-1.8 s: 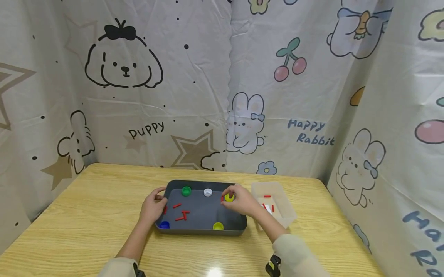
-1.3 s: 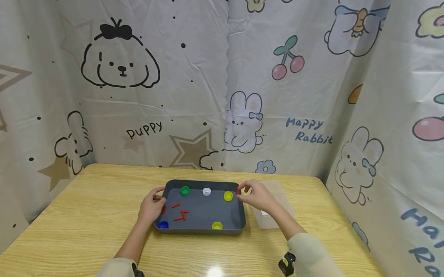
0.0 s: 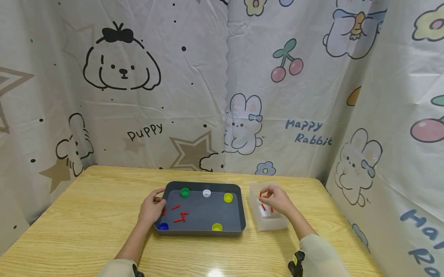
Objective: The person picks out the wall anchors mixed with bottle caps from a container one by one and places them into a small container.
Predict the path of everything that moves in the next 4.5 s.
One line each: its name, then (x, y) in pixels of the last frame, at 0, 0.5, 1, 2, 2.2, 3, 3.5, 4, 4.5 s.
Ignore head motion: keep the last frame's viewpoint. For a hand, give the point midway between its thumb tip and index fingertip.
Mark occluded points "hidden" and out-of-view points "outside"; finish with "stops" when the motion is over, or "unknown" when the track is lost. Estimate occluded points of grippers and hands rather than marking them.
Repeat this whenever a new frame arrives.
right hand: (259, 195) (258, 195) (258, 195) (246, 187) (240, 187) (218, 194) (204, 199) (192, 207) (186, 211)

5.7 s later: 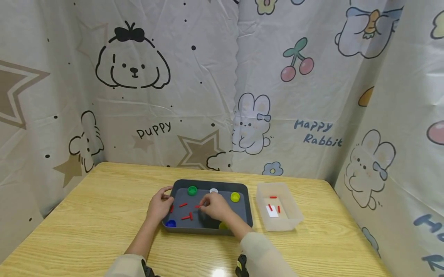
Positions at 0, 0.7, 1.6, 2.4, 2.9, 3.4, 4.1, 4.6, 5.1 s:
red wall anchor: (198, 206) (207, 202) (221, 196) (245, 188) (257, 188) (267, 190) (268, 190) (269, 200) (269, 200)
right hand: (200, 206) (209, 202) (223, 196) (246, 188) (258, 188) (267, 191) (269, 191) (269, 189) (251, 187)

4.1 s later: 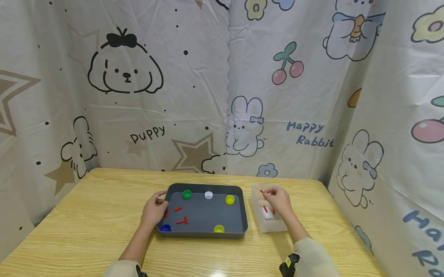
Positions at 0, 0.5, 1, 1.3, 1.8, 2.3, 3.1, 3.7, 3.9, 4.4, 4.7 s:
red wall anchor: (262, 192) (264, 201) stops
red wall anchor: (186, 220) (186, 220) (186, 220) (186, 220) (186, 220) (186, 220) (186, 219) (186, 219) (186, 218) (189, 214) (193, 210)
right hand: (263, 193) (263, 190) (246, 189) (225, 193) (199, 206) (191, 215) (187, 218) (187, 219) (187, 218) (189, 214) (193, 210)

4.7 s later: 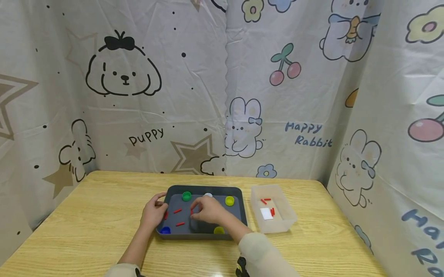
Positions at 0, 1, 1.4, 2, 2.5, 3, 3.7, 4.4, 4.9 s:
red wall anchor: (192, 212) (204, 203) (211, 201) (222, 198) (234, 195) (246, 195) (261, 198) (267, 200) (268, 200)
right hand: (192, 211) (204, 205) (210, 201) (221, 198) (233, 195) (244, 195) (259, 197) (266, 200) (266, 199)

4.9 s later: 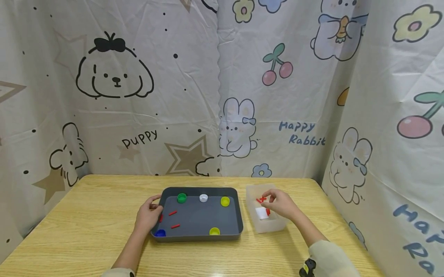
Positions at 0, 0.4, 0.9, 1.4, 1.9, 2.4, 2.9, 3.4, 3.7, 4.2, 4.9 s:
red wall anchor: (263, 199) (259, 211) hidden hidden hidden hidden hidden hidden hidden hidden hidden
right hand: (261, 199) (262, 196) (258, 195) (249, 193) (239, 192) (227, 194) (214, 197) (201, 203) (196, 207) (184, 216) (178, 225)

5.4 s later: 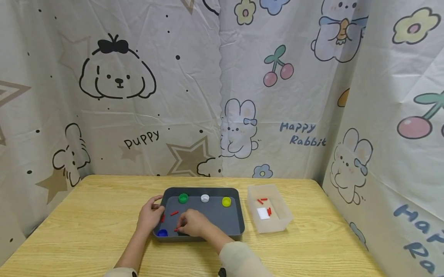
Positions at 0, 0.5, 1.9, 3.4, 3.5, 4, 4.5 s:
red wall anchor: (177, 229) (180, 226) (208, 206) (239, 195) (241, 194) (248, 193) (253, 194)
right hand: (180, 228) (183, 223) (210, 206) (239, 195) (241, 194) (248, 193) (253, 194)

